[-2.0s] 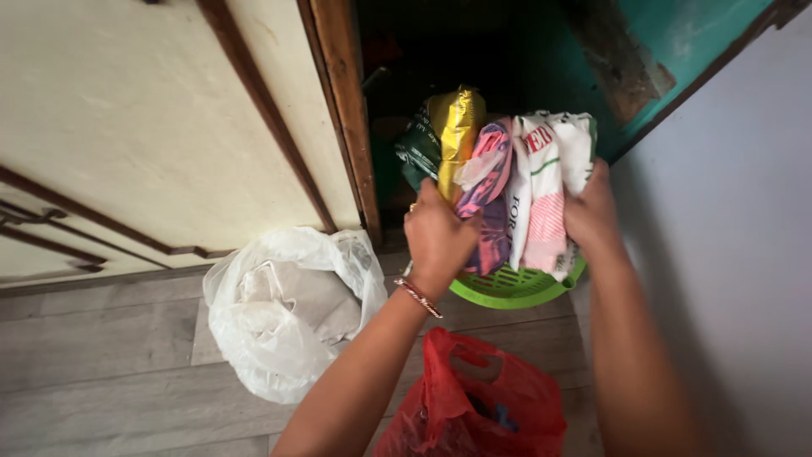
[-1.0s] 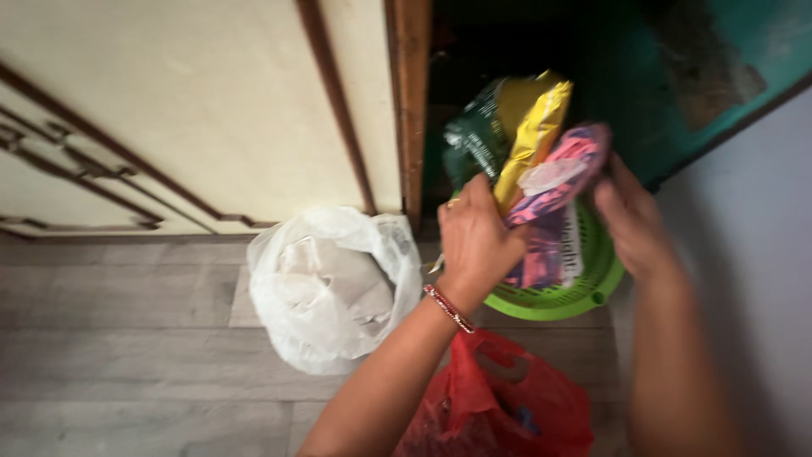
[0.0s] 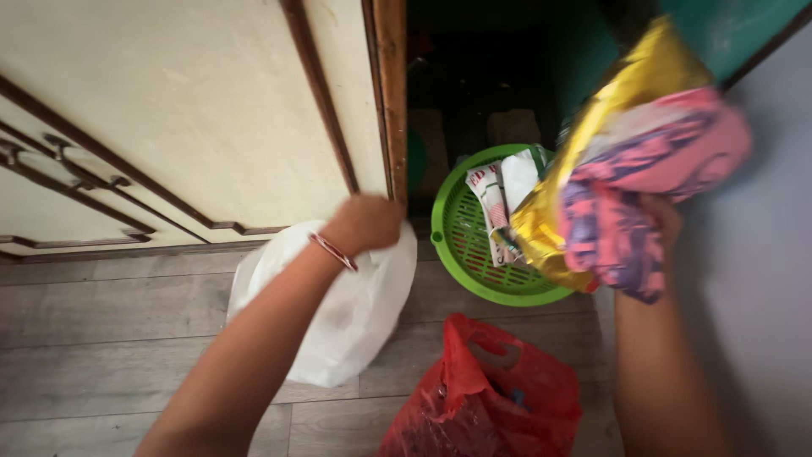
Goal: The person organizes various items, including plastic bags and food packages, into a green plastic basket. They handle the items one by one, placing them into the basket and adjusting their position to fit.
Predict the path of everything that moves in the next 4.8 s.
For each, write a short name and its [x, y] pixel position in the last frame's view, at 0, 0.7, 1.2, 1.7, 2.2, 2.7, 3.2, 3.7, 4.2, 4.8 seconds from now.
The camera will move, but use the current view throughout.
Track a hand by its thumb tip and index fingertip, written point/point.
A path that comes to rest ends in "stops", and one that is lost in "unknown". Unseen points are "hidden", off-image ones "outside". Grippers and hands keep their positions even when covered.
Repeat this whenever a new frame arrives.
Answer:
bundle of folded pink, gold and green packages: [624, 178] [785, 189] [552, 253] [549, 220] [563, 120] [539, 113] [532, 74] [501, 99] [508, 109] [559, 214]
folded white printed sack: [507, 203] [507, 203] [507, 203] [507, 203] [507, 203] [507, 203] [507, 203] [507, 203] [507, 203] [589, 261]
translucent white plastic bag: [332, 305] [525, 140] [511, 109] [547, 100] [560, 129] [547, 142] [519, 100] [521, 101] [504, 120] [504, 141]
left hand: [389, 223]/[386, 226] outside [540, 99]/[524, 49] [528, 118]/[530, 103] [540, 193]/[553, 164] [519, 212]/[531, 201] [488, 174]/[489, 180] [493, 193]/[468, 199] [500, 177]/[510, 155] [495, 182]/[496, 142]
right hand: [622, 198]/[610, 169] [642, 185]/[637, 148] [552, 238]/[536, 202] [543, 201]/[545, 171] [580, 143]/[567, 142] [508, 141]/[542, 113] [477, 147]/[538, 95] [470, 166]/[479, 133] [458, 198]/[457, 185] [504, 246]/[566, 191]

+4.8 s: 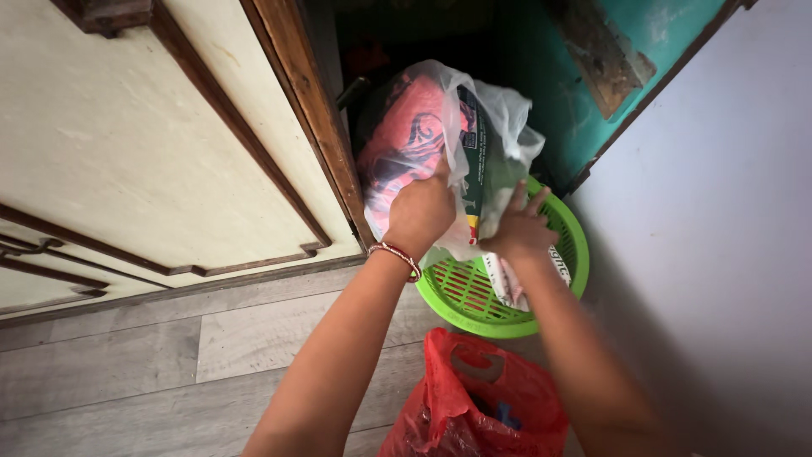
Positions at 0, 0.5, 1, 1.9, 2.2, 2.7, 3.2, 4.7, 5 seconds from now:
folded white printed sack: [523, 273] [513, 254] [499, 199] [497, 158] [515, 163] [534, 150] [490, 151] [428, 190] [438, 182]
translucent white plastic bag: [447, 152] [442, 148] [437, 127] [445, 190] [470, 205] [469, 187] [499, 179] [444, 168] [461, 166]
left hand: [448, 193]/[443, 153] [466, 221]/[429, 142] [482, 211]/[483, 160] [510, 272]/[499, 244] [450, 197]/[423, 179] [455, 215]/[414, 189] [418, 168]/[408, 154] [462, 210]/[449, 192] [447, 197]/[443, 184]
right hand: [475, 253]/[526, 188] [500, 245]/[527, 213] [517, 203]/[500, 178] [518, 189]/[539, 104] [536, 192]/[561, 115] [543, 184]/[584, 109] [486, 196]/[536, 139] [437, 223]/[422, 182] [452, 199]/[460, 162]

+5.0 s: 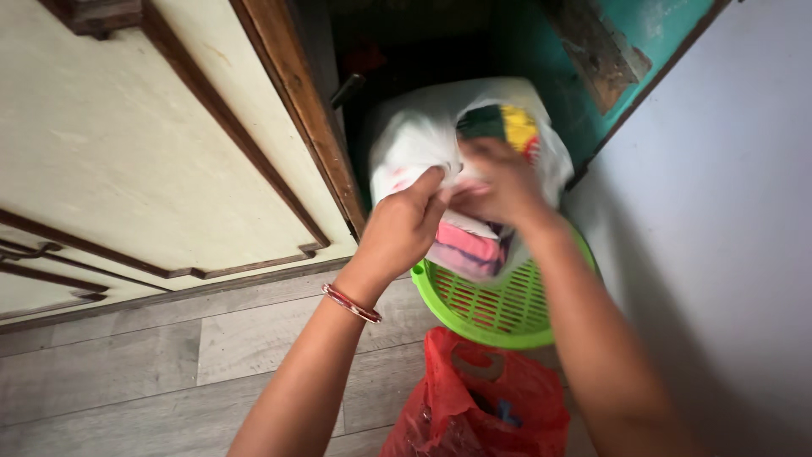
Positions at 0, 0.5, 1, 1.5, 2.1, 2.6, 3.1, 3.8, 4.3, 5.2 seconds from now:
folded white printed sack: [438, 184] [421, 205] [523, 208] stops
translucent white plastic bag: [463, 165] [450, 173] [446, 169] [471, 111] [489, 223] [513, 241] [475, 245] [397, 266] [340, 287] [388, 282]
green plastic basket: [501, 279] [501, 279] [501, 279] [501, 279] [501, 279] [501, 279] [501, 279] [536, 257] [494, 249] [502, 341]
left hand: [448, 197]/[444, 184] [442, 235]/[453, 204] [462, 240]/[455, 210] [478, 200]/[457, 186] [530, 286]/[500, 255] [501, 208]/[502, 206] [509, 213]/[449, 67] [259, 143]/[290, 180] [297, 206]/[286, 215] [366, 243]/[359, 245]
right hand: [454, 198]/[462, 160] [449, 226]/[448, 172] [527, 183]/[529, 178] [540, 180]/[526, 177] [494, 161]/[479, 141] [521, 110]/[517, 87] [464, 126]/[472, 145] [525, 180]/[542, 146] [528, 214]/[525, 175] [467, 222]/[470, 214]

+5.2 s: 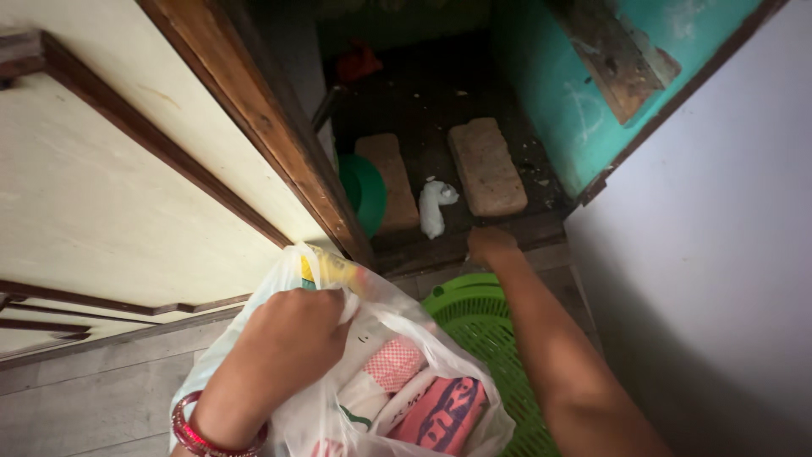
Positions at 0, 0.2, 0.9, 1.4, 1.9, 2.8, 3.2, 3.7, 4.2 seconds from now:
translucent white plastic bag: [368, 368] [371, 368] [408, 367] [530, 285] [526, 284] [495, 284] [471, 288] [475, 299] [472, 301]
small crumpled white wrapper: [435, 206] [435, 206] [509, 156] [652, 159] hidden hidden hidden hidden hidden
small clear plastic bag: hidden [462, 224] [476, 214] [654, 245] hidden hidden hidden hidden hidden
left hand: [340, 318]/[332, 319] [348, 311]/[332, 315] [385, 300]/[368, 310] [479, 229]/[494, 195] [470, 269]/[466, 231] [416, 279]/[410, 271] [492, 282]/[497, 272] [438, 279]/[459, 260] [452, 247]/[430, 220]
right hand: [470, 250]/[474, 240] [484, 201]/[485, 192] [502, 183]/[512, 181] [696, 202]/[717, 179] [430, 258]/[415, 243] [528, 273]/[552, 232] [507, 260]/[478, 235] [463, 266]/[448, 223] [455, 294]/[442, 279]

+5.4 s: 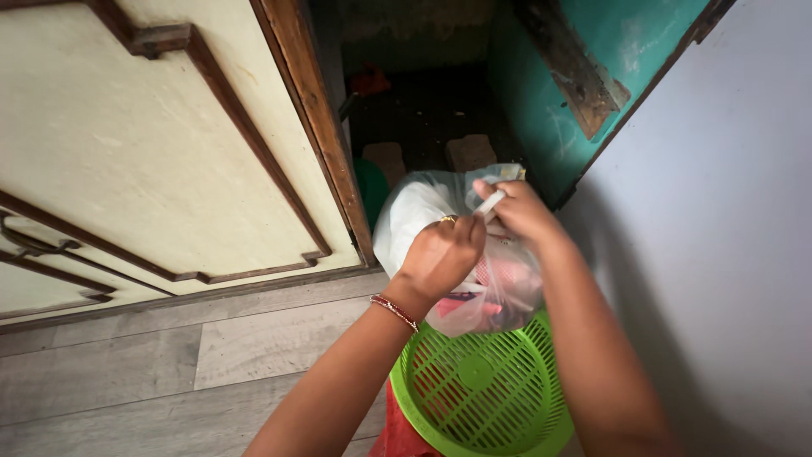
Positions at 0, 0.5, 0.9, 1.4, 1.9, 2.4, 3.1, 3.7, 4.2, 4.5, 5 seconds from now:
translucent white plastic bag: [463, 254] [470, 247] [461, 245] [462, 248] [469, 260] [460, 258] [456, 250] [458, 248] [449, 243] stops
left hand: [464, 241]/[472, 221] [459, 217]/[457, 215] [458, 205]/[464, 215] [441, 157]/[426, 168] [411, 179]/[401, 188] [447, 216]/[465, 185] [456, 203]/[451, 185] [463, 215]/[463, 204] [466, 203]/[468, 192] [467, 197]/[470, 186] [452, 198]/[457, 198]
right hand: [478, 188]/[493, 213] [475, 230]/[478, 202] [463, 231]/[464, 201] [459, 236]/[457, 235] [460, 259]/[459, 262] [460, 202]/[462, 189] [462, 205]/[458, 208] [476, 210]/[469, 209] [478, 199]/[481, 190] [475, 193]/[481, 192] [461, 202]/[477, 202]

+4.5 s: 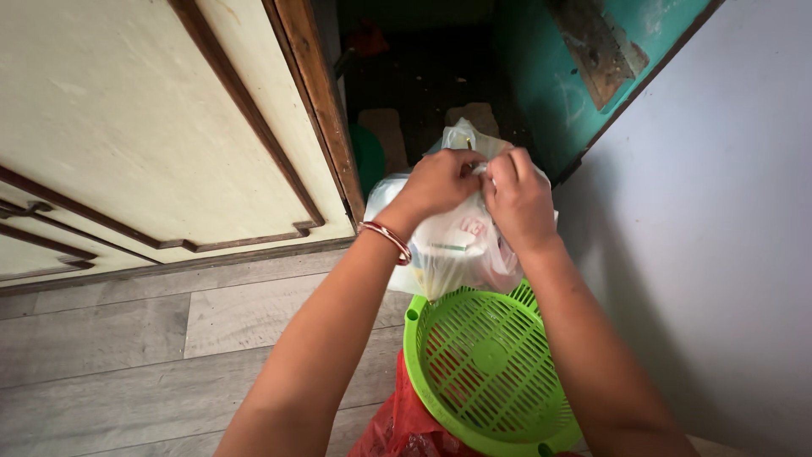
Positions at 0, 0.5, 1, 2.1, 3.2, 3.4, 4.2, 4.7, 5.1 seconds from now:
translucent white plastic bag: [457, 222] [453, 226] [451, 229] [398, 282] [212, 311] stops
green plastic basket: [490, 358] [490, 358] [490, 358] [490, 358] [464, 220] [468, 237] [470, 232] [470, 232] [458, 237]
red plastic bag: [400, 423] [400, 423] [400, 423] [400, 423] [439, 451] [439, 445] [367, 350] [368, 339] [365, 312]
left hand: [476, 175]/[480, 163] [459, 176]/[465, 176] [455, 180]/[460, 175] [420, 179]/[399, 179] [457, 396]/[437, 352] [441, 364]/[433, 363] [371, 232]/[370, 228] [414, 224]/[401, 208] [409, 197]/[409, 167]
right hand: [486, 172]/[493, 171] [471, 180]/[488, 182] [475, 187]/[487, 181] [519, 209]/[511, 194] [526, 201]/[546, 188] [508, 207]/[536, 182] [385, 342]/[357, 314] [389, 305]/[374, 284] [478, 190]/[492, 152]

